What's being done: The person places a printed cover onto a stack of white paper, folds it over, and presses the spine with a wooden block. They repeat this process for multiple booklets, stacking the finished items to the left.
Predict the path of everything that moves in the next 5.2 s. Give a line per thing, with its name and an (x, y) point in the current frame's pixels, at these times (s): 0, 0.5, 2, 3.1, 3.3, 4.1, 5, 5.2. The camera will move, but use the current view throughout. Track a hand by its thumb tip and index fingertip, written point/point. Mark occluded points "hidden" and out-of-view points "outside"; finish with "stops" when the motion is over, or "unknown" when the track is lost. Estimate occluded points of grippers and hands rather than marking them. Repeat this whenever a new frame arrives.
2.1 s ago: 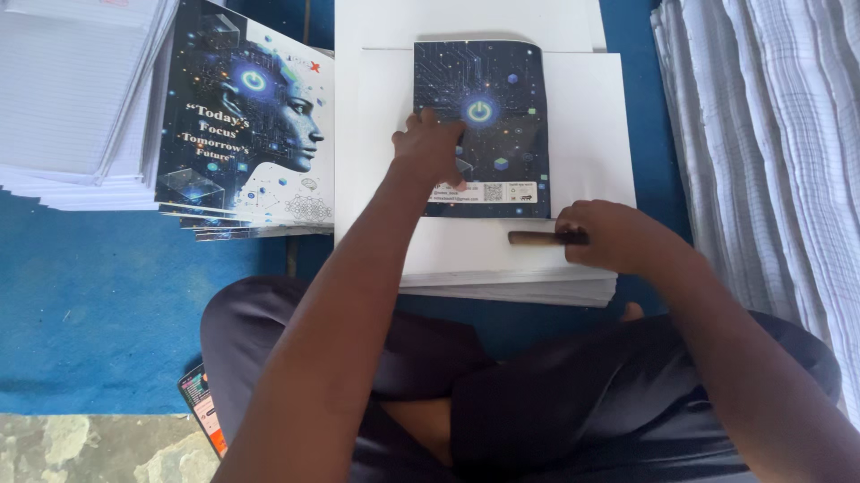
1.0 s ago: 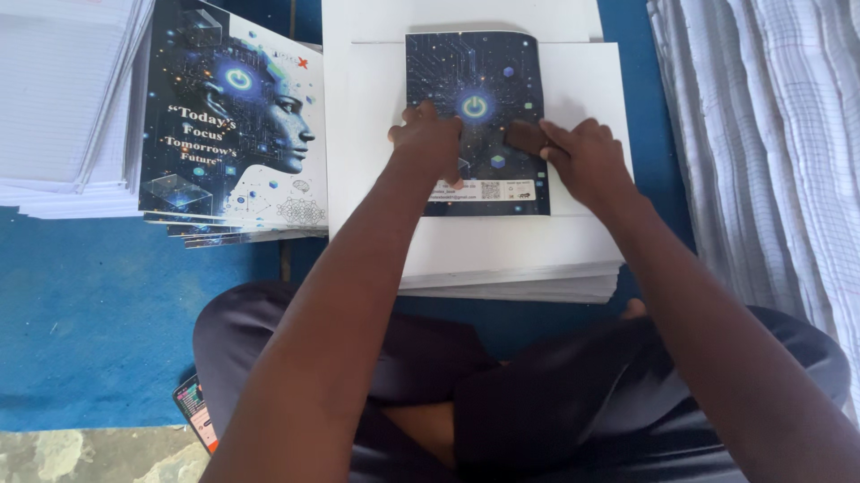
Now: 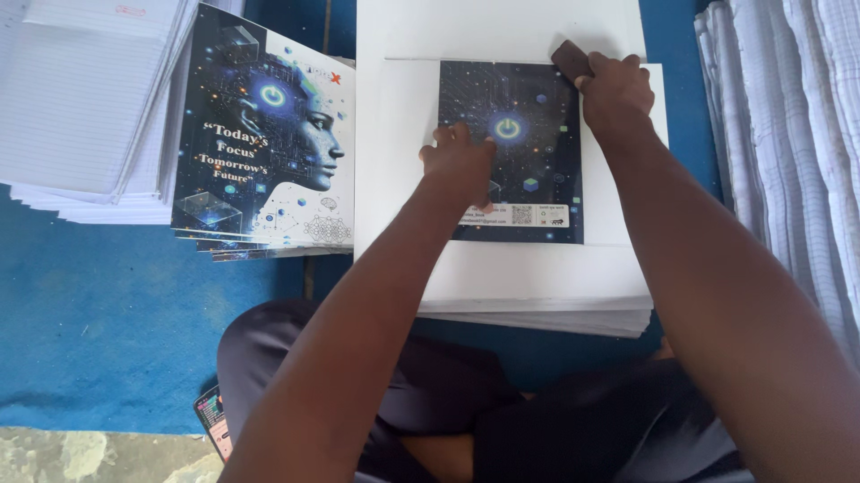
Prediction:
dark wooden block: (579, 70) (580, 76) (604, 287) (616, 289) stops
printed booklet cover: (511, 149) (511, 148) (512, 147) (513, 138) (502, 133) (299, 108) (275, 128) (273, 135)
left hand: (486, 213)/(487, 151) (487, 213)/(488, 146) (490, 216)/(492, 140) (515, 245)/(549, 192) (525, 227)/(545, 183) (277, 189)/(278, 174) (246, 210)/(195, 213) (240, 207)/(156, 228)
right hand: (578, 81)/(591, 66) (580, 88)/(588, 69) (584, 282)/(583, 278) (582, 205)/(574, 204) (581, 207)/(562, 201) (555, 228)/(550, 218) stops

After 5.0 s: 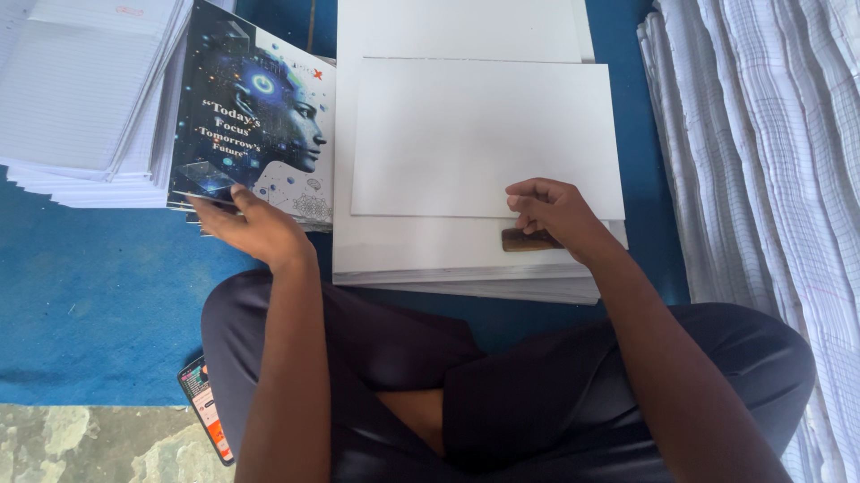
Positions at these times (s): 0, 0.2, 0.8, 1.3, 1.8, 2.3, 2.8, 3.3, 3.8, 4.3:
printed booklet cover: (485, 137) (485, 137) (485, 137) (488, 131) (485, 130) (486, 127) (493, 122) (498, 126) (535, 128) (521, 129)
left hand: (231, 187)/(183, 190) (226, 178)/(148, 196) (357, 176)/(348, 148) (363, 183)/(350, 158) (359, 183)/(354, 160) (354, 171)/(348, 158) (348, 162)/(341, 157) (363, 172)/(354, 161) (405, 181)/(392, 164) (419, 188)/(406, 171)
right hand: (509, 199)/(508, 195) (511, 197)/(508, 193) (597, 172)/(619, 158) (614, 186)/(625, 183) (606, 188)/(620, 188) (610, 179)/(625, 171) (634, 155)/(636, 150) (640, 155)/(643, 143) (670, 139)/(668, 126) (582, 157)/(608, 112)

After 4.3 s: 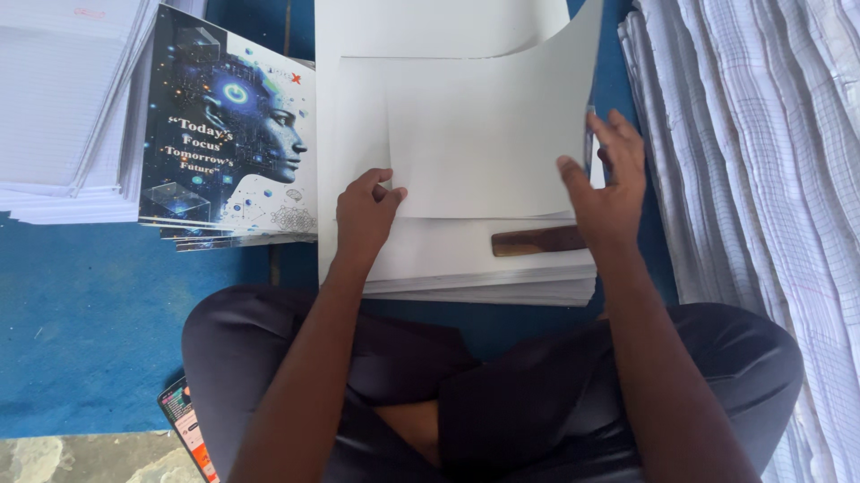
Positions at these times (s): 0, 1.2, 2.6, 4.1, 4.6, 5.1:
printed booklet cover: (504, 134) (469, 115) (468, 127) (465, 134) stops
left hand: (402, 193)/(389, 176) (404, 163)/(413, 157) (417, 167)/(387, 143) (398, 176)/(384, 141) (407, 171)/(414, 156) (416, 175)/(422, 163)
right hand: (565, 162)/(591, 117) (438, 219)/(426, 168) (487, 144)/(515, 106) (473, 154)/(500, 111) (475, 155)/(499, 118) (476, 158)/(501, 125)

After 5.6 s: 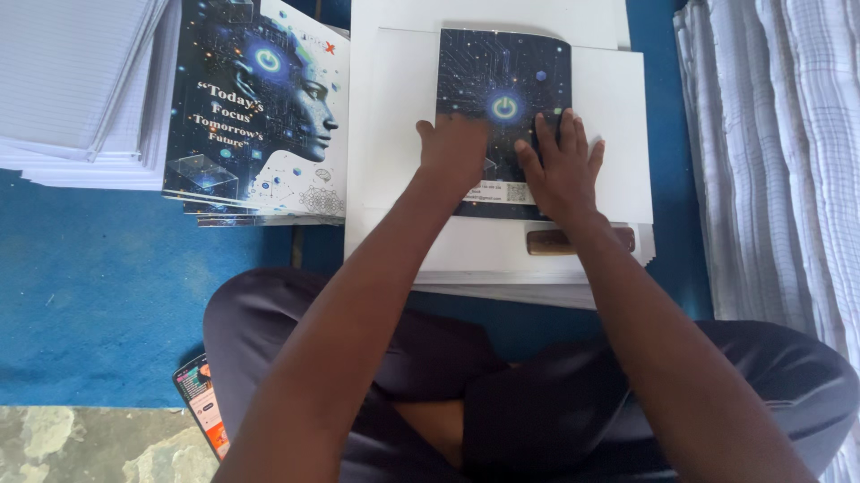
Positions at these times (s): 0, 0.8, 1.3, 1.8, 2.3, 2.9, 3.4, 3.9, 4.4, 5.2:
dark wooden block: (572, 241) (570, 244) (570, 194) (558, 199) (563, 154) (573, 97) (573, 67) (570, 61) (565, 108) (558, 194)
left hand: (474, 164)/(479, 140) (487, 204)/(485, 156) (489, 205)/(491, 148) stops
right hand: (521, 146)/(541, 119) (588, 269)/(585, 236) (591, 201)/(569, 173) (563, 208)/(561, 177) (567, 165)/(575, 134) (575, 109)/(590, 84) (572, 80)/(587, 62) (568, 75)/(583, 58) (568, 121)/(585, 95) (566, 206)/(565, 182)

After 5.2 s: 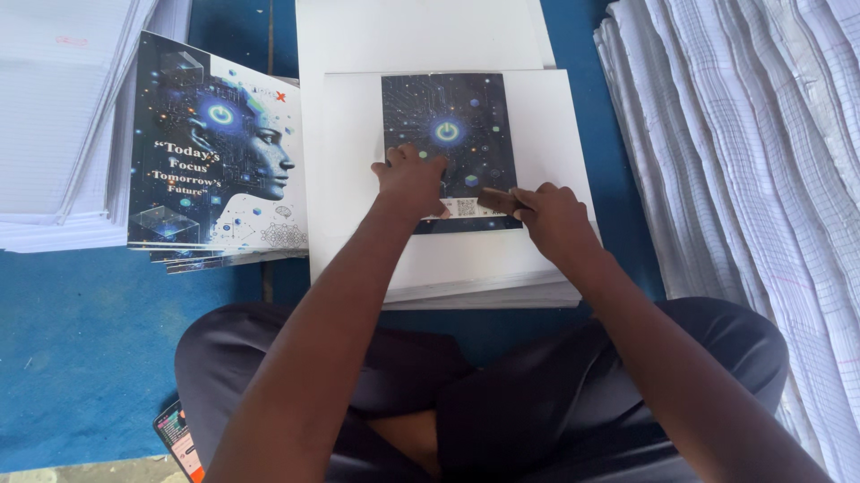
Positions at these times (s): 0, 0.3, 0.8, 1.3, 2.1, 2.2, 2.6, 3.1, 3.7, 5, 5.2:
dark wooden block: (511, 205) (512, 222) (512, 242) (520, 245) stops
printed booklet cover: (449, 150) (447, 149) (446, 151) (449, 150) (447, 145) (444, 143) (421, 135) (367, 89) (240, 127) (213, 146) (217, 152)
left hand: (444, 220)/(441, 167) (444, 220)/(441, 168) (442, 219)/(439, 166) (444, 219)/(441, 158) (445, 212)/(445, 169) (453, 222)/(463, 179) (437, 214)/(448, 176) (340, 178)/(336, 146) (227, 201)/(222, 184) (192, 230)/(152, 223) (179, 215)/(81, 252)
right hand: (517, 215)/(514, 193) (513, 226)/(508, 220) (519, 251)/(507, 235) (506, 215)/(525, 189) (513, 193)/(514, 185) (508, 189)/(506, 181) (490, 192)/(486, 179) (494, 200)/(497, 177) (489, 207)/(495, 183) stops

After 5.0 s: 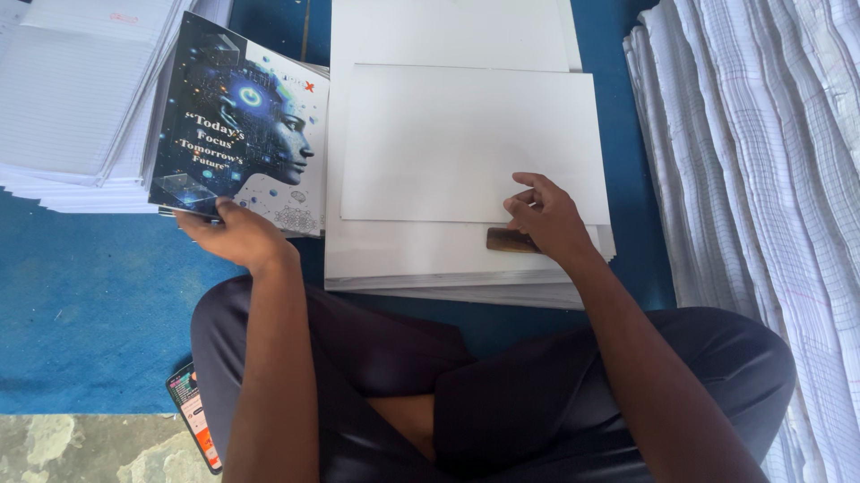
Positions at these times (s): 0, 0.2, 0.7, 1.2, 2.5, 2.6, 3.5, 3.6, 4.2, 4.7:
printed booklet cover: (473, 142) (473, 142) (473, 142) (472, 137) (487, 136) (494, 134) (500, 135) (499, 133) (485, 118) (469, 115)
left hand: (221, 201)/(185, 192) (212, 184)/(122, 211) (339, 186)/(336, 162) (354, 190)/(342, 166) (365, 181)/(350, 165) (371, 178)/(357, 161) (406, 184)/(397, 162) (407, 184)/(398, 163) (413, 182)/(401, 168) (412, 159)/(416, 167)
right hand: (510, 202)/(515, 178) (513, 201)/(518, 176) (573, 192)/(608, 177) (589, 192)/(601, 191) (614, 165)/(616, 160) (618, 159)/(618, 153) (530, 172)/(548, 131) (521, 181)/(536, 140) (472, 211)/(467, 168) (442, 211)/(440, 176)

